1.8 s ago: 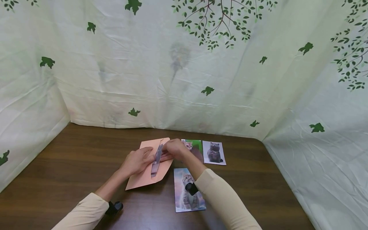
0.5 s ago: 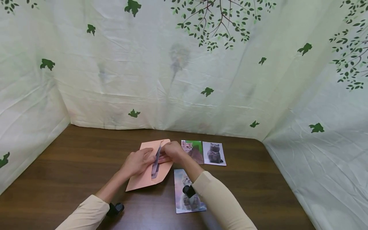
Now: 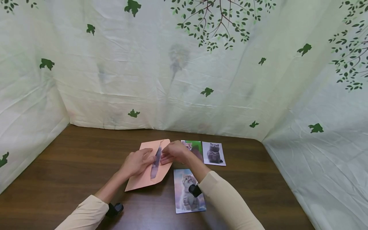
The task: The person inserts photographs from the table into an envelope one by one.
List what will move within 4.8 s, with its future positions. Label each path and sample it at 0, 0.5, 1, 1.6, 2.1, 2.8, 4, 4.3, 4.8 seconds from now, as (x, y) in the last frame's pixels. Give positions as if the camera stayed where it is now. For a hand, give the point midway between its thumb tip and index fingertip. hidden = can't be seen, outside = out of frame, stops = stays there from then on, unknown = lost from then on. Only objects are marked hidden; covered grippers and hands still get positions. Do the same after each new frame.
right hand: (156, 152) (167, 149) (181, 146) (199, 144) (215, 146) (223, 152) (220, 153) (218, 152) (217, 151)

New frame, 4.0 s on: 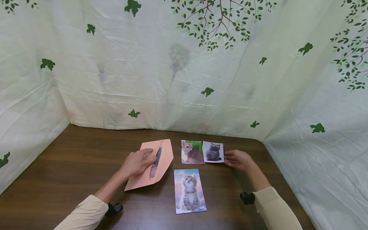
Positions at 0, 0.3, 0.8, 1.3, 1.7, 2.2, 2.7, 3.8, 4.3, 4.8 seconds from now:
dark gray cat photo with white background: (213, 152) (213, 152) (212, 152) (212, 152) (212, 151) (215, 150) (218, 149) (203, 148) (196, 148) (187, 148)
right hand: (220, 153) (218, 152) (218, 150) (216, 152) (217, 151) (221, 150) (223, 148) (209, 146) (201, 146) (193, 146)

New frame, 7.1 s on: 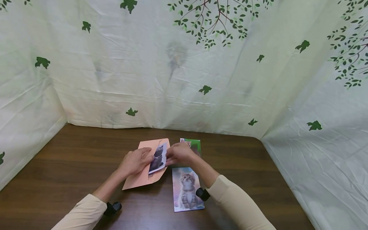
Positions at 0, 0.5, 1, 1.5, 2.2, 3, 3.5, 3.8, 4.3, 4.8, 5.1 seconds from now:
right hand: (159, 155) (153, 157) (151, 159) (150, 159) (151, 157) (170, 152) (183, 155) (187, 158) (191, 164) stops

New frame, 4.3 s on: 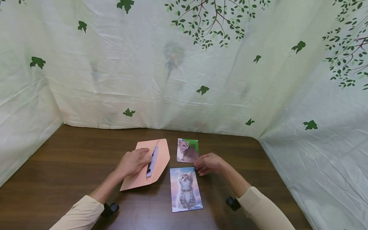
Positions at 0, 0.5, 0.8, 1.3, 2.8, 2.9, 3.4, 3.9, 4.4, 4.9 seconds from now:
kitten photo with pastel sky background: (186, 189) (186, 189) (186, 189) (186, 189) (188, 184) (188, 184) (187, 182) (188, 176) (187, 167) (184, 156)
right hand: (189, 164) (190, 165) (189, 166) (188, 168) (189, 165) (189, 165) (191, 165) (192, 160) (194, 153) (192, 145)

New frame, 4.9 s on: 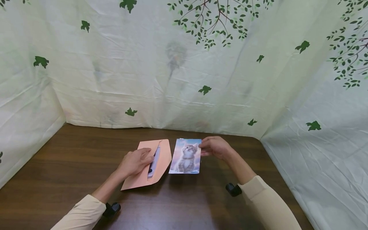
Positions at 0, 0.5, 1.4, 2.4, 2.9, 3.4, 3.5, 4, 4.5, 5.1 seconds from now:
kitten photo with pastel sky background: (186, 156) (178, 154) (165, 160) (160, 162) (158, 163) (157, 162) stops
right hand: (194, 145) (188, 144) (173, 150) (166, 149) (160, 150) (158, 150) (157, 150) (154, 151) (152, 151) (151, 151)

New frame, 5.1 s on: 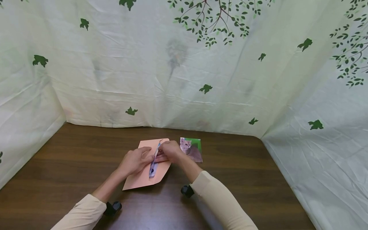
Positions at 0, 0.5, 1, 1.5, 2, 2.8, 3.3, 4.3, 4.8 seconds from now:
right hand: (152, 150) (152, 150) (155, 150) (168, 145) (186, 143) (201, 146) (199, 147) (196, 146) (195, 146)

